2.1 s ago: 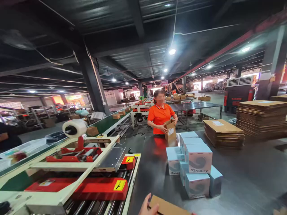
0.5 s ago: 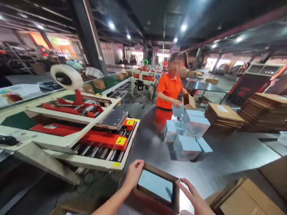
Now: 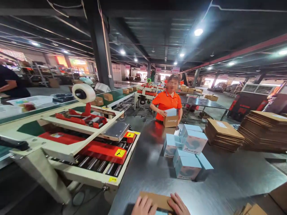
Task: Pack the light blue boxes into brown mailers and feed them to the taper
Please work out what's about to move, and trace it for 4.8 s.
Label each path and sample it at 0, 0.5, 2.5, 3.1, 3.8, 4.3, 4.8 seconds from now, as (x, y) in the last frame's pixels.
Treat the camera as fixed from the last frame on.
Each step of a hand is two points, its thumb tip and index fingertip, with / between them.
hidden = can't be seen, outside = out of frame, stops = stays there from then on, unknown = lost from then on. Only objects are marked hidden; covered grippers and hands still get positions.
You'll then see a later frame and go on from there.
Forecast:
brown cardboard mailer: (157, 203) (153, 190) hidden hidden hidden hidden hidden
brown cardboard mailer: (256, 210) hidden outside (166, 192) (152, 176) (156, 183) (161, 191)
light blue box: (195, 142) (195, 142) (195, 142) (195, 142) (195, 142) (193, 138) (154, 196)
left hand: (152, 210)/(158, 202) (137, 173)/(139, 167) (166, 180)/(170, 184) (145, 181)/(143, 185) (130, 182)/(133, 177) unknown
right hand: outside/(166, 201) (163, 198)/(163, 180) (203, 171)/(209, 168) (173, 200)/(169, 195) unknown

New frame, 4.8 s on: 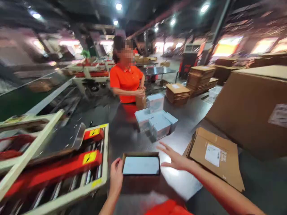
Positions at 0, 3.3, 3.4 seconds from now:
brown cardboard mailer: (216, 157) (146, 156) (149, 160)
left hand: (122, 158)/(123, 160) (133, 159)/(130, 154) (138, 156)/(136, 153)

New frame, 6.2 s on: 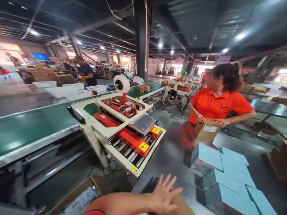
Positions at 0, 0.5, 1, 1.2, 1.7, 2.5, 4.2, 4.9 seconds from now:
brown cardboard mailer: (179, 207) (174, 155) (148, 138) (148, 138) hidden hidden hidden hidden
brown cardboard mailer: outside outside outside outside outside (174, 213) outside outside
light blue box: (231, 203) (231, 203) (231, 203) (231, 203) (231, 203) (231, 203) outside hidden
left hand: (183, 214)/(185, 190) (156, 181)/(158, 180) (155, 185)/(156, 185) (155, 187)/(154, 185) outside (166, 201)/(163, 203) (165, 184)/(166, 178) (179, 212)/(182, 196)

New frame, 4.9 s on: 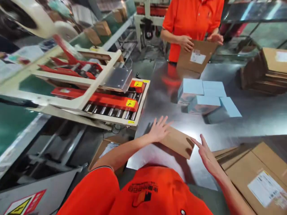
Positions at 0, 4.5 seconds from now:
brown cardboard mailer: (260, 182) (171, 135)
light blue box: (226, 110) (184, 130)
left hand: (172, 131)/(173, 122) (168, 113)/(167, 112)
right hand: (195, 149)/(191, 139) (206, 150)/(210, 133)

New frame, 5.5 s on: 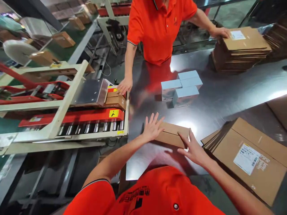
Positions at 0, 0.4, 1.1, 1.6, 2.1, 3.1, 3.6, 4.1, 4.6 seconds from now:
brown cardboard mailer: (170, 135) (160, 119) (144, 104) (136, 99) hidden hidden hidden hidden hidden
brown cardboard mailer: (251, 159) (251, 159) (251, 159) (251, 159) (251, 159) (194, 145) (163, 144) (157, 150) (147, 141)
left hand: (163, 127)/(163, 118) (139, 126)/(140, 124) (143, 129)/(145, 127) (144, 129)/(145, 127) (144, 130)/(144, 128) (167, 143)/(168, 137) (147, 148)/(149, 140) (144, 142)/(144, 139) (127, 129)/(132, 127)
right hand: (180, 146)/(180, 132) (165, 127)/(166, 116) (153, 109)/(150, 98) (144, 105)/(142, 94) unknown

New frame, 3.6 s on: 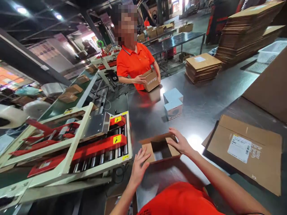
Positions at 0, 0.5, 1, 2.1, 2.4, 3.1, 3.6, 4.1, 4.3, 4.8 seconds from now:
brown cardboard mailer: (160, 149) (159, 159) (148, 152) (165, 145) (167, 149) (167, 150) (167, 149) (175, 147) (176, 147) (156, 130)
light blue box: (174, 109) (174, 109) (174, 109) (177, 120) (168, 133) (170, 134) (170, 134) (176, 149) (175, 150) hidden
left hand: (148, 158)/(150, 152) (146, 155)/(146, 154) (129, 147)/(133, 145) (148, 134)/(150, 131) (151, 133)/(154, 129) (153, 132)/(156, 128) (153, 131)/(156, 128) (174, 156)/(174, 155) (168, 144)/(163, 134) (140, 141)/(139, 139)
right hand: (169, 142)/(169, 132) (170, 137)/(171, 143) (155, 139)/(150, 134) (183, 118)/(184, 119) (181, 134)/(181, 122) (175, 136)/(175, 127) (175, 137)/(174, 128) (181, 146)/(180, 127) (188, 145)/(182, 140) (161, 141)/(164, 129)

